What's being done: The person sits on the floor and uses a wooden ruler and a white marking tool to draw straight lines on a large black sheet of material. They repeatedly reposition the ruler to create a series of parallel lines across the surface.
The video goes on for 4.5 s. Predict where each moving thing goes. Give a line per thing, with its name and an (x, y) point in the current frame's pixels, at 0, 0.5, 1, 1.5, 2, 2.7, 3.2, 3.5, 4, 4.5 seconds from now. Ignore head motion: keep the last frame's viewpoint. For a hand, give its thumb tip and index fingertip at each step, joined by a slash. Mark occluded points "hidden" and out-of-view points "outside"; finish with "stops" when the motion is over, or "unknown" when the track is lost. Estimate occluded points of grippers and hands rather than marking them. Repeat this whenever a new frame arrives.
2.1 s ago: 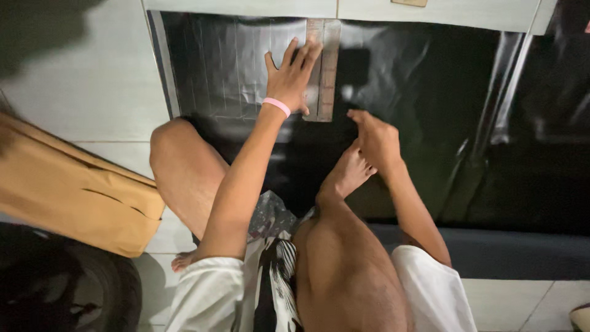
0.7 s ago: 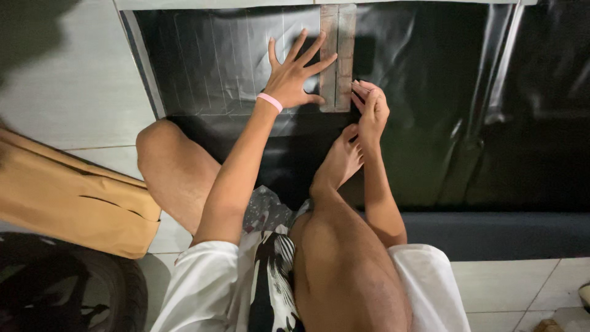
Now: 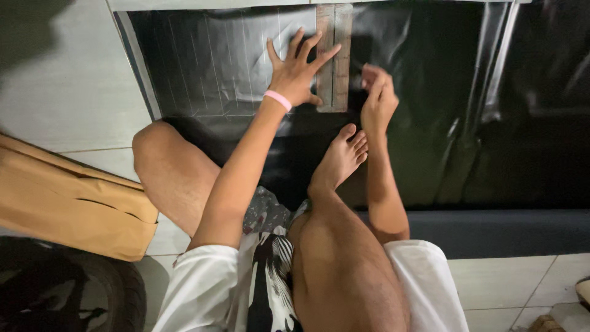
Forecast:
slotted wooden ruler: (334, 58) (328, 64) (324, 67) (323, 67) (352, 71) (355, 67) stops
thin marking tool: (365, 68) (347, 73) (334, 119) (328, 62) (371, 87) (374, 91) (375, 89) (390, 30) (367, 124) (383, 91)
left hand: (318, 107)/(339, 48) (315, 108)/(338, 47) (311, 111)/(334, 51) (312, 112)/(311, 46) (333, 118)/(351, 69) (339, 116)/(354, 64) (339, 116)/(356, 63) (339, 113)/(361, 61) (339, 113)/(363, 61) (338, 110)/(357, 49)
right hand: (381, 72)/(368, 65) (354, 90)/(346, 73) (343, 131)/(336, 121) (330, 84)/(327, 70) (394, 98)/(381, 91) (392, 97)/(378, 90) (392, 95)/(378, 89) (400, 43)/(397, 33) (373, 132)/(370, 126) (396, 96)/(386, 93)

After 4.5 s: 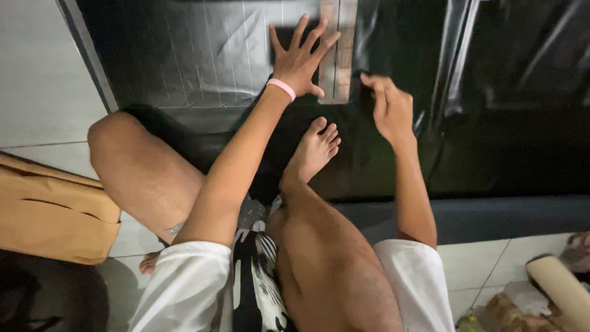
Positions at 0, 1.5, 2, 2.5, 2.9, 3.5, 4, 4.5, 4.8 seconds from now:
slotted wooden ruler: (337, 48) (383, 52) (383, 52) (382, 47) (375, 49) (374, 50) (369, 42) stops
thin marking tool: (365, 77) (394, 146) (428, 80) (532, 61) (501, 71) (456, 84) (420, 95) stops
left hand: (318, 98)/(338, 32) (306, 110)/(303, 81) (323, 84)/(317, 60) (361, 78)/(362, 36) (355, 81)/(356, 43) (340, 88)/(342, 33) (342, 86)/(349, 28) stops
right hand: (379, 82)/(368, 79) (386, 155)/(394, 142) (375, 100)/(395, 60) (501, 17)/(550, 0) (543, 2)/outside (365, 113)/(379, 80) (367, 100)/(379, 69) stops

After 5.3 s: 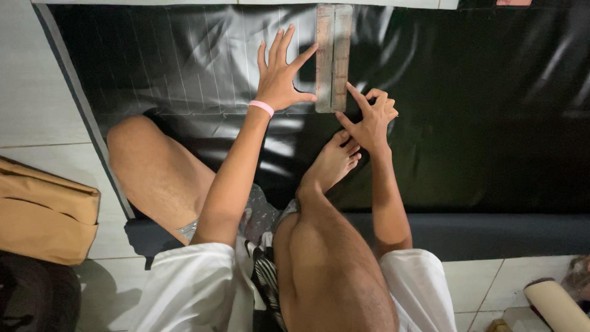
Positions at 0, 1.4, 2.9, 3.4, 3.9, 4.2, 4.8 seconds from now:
slotted wooden ruler: (333, 58) (334, 61) (379, 39) (370, 66) (369, 63) (380, 103) (400, 86)
thin marking tool: (392, 112) (341, 118) (404, 130) hidden hidden hidden hidden
left hand: (316, 104)/(319, 46) (317, 108)/(346, 45) (366, 59)/(372, 51) (337, 82)/(335, 52) (348, 110)/(354, 66) (331, 79)/(320, 53) (340, 93)/(348, 76)
right hand: (338, 115)/(350, 87) (350, 134)/(340, 120) (424, 132)/(410, 132) (372, 120)/(390, 95) (367, 108)/(381, 102) (422, 99)/(421, 92) (449, 85)/(455, 76)

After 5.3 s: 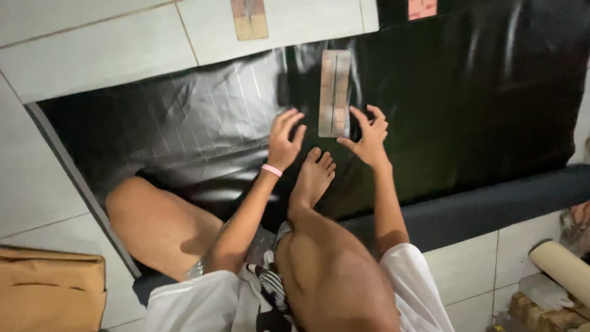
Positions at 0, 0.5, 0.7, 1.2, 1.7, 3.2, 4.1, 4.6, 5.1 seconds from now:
slotted wooden ruler: (335, 93) (335, 93) (326, 84) (316, 88) (316, 86) stops
thin marking tool: hidden hidden hidden (376, 123) (375, 124) hidden (338, 117) (343, 128) (323, 100)
left hand: (306, 128)/(302, 115) (301, 112)/(293, 85) (306, 118)/(297, 84) (310, 123)/(302, 81) (309, 124)/(302, 80) (310, 130)/(301, 83) (310, 133)/(320, 73) (311, 125)/(318, 69) (312, 126)/(301, 64)
right hand: (341, 141)/(354, 110) (353, 126)/(354, 104) (340, 131)/(347, 107) (334, 131)/(335, 108) (334, 130)/(335, 107) (337, 130)/(340, 108) (347, 126)/(339, 118) (355, 132)/(345, 127) (334, 120)/(326, 111)

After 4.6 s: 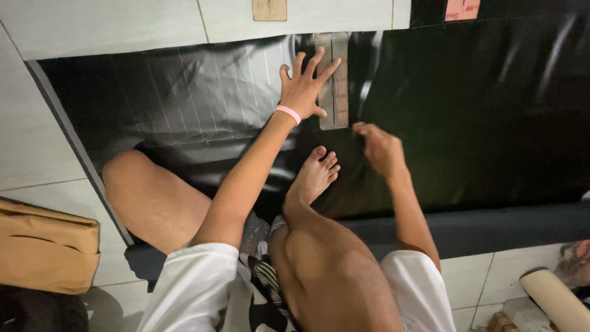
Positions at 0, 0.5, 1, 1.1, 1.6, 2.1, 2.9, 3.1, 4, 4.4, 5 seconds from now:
slotted wooden ruler: (332, 81) (332, 81) (362, 80) (368, 78) (362, 83) (360, 82) stops
thin marking tool: (355, 126) (339, 94) (374, 106) (381, 109) (416, 120) (414, 120) (415, 120) (414, 121) (381, 72) (360, 135) (367, 49)
left hand: (322, 117)/(338, 59) (323, 119)/(321, 52) (352, 120)/(349, 65) (356, 118)/(354, 62) (347, 121)/(349, 66) (347, 121)/(348, 66) (347, 128)/(347, 66) (346, 127)/(347, 66) (344, 125)/(368, 65) (345, 125)/(367, 66) (344, 121)/(349, 53)
right hand: (367, 132)/(357, 126) (347, 117)/(339, 106) (382, 112)/(393, 95) (376, 123)/(391, 93) (365, 133)/(378, 100) (365, 132)/(377, 100) (365, 132)/(377, 101) (366, 132)/(376, 101) (384, 88)/(379, 75) (367, 143)/(363, 137) (378, 60)/(372, 52)

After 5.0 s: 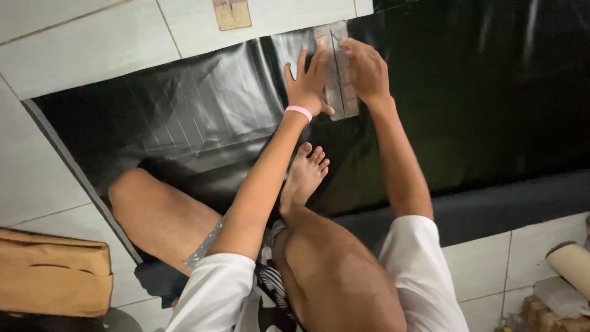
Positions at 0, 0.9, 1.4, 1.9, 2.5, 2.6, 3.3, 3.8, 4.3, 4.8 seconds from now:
slotted wooden ruler: (336, 71) (389, 67) (389, 67) (384, 60) (362, 64) stops
thin marking tool: (339, 41) hidden hidden (444, 92) (430, 91) (431, 93) (431, 93) (432, 93) (417, 85) (389, 19)
left hand: (331, 116)/(325, 47) (359, 116)/(358, 79) (289, 131)/(281, 109) (333, 89)/(324, 71) (351, 107)/(343, 52) (351, 109)/(343, 52) (351, 110)/(344, 53) (352, 109)/(343, 52) (350, 112)/(344, 63) (353, 112)/(365, 39)
right hand: (352, 49)/(345, 43) (446, 272)/(439, 264) (420, 137)/(435, 119) (386, 107)/(396, 66) (374, 114)/(378, 81) (374, 115)/(378, 82) (374, 115)/(378, 82) (374, 116)/(378, 83) (386, 97)/(404, 63) (398, 25)/(390, 15)

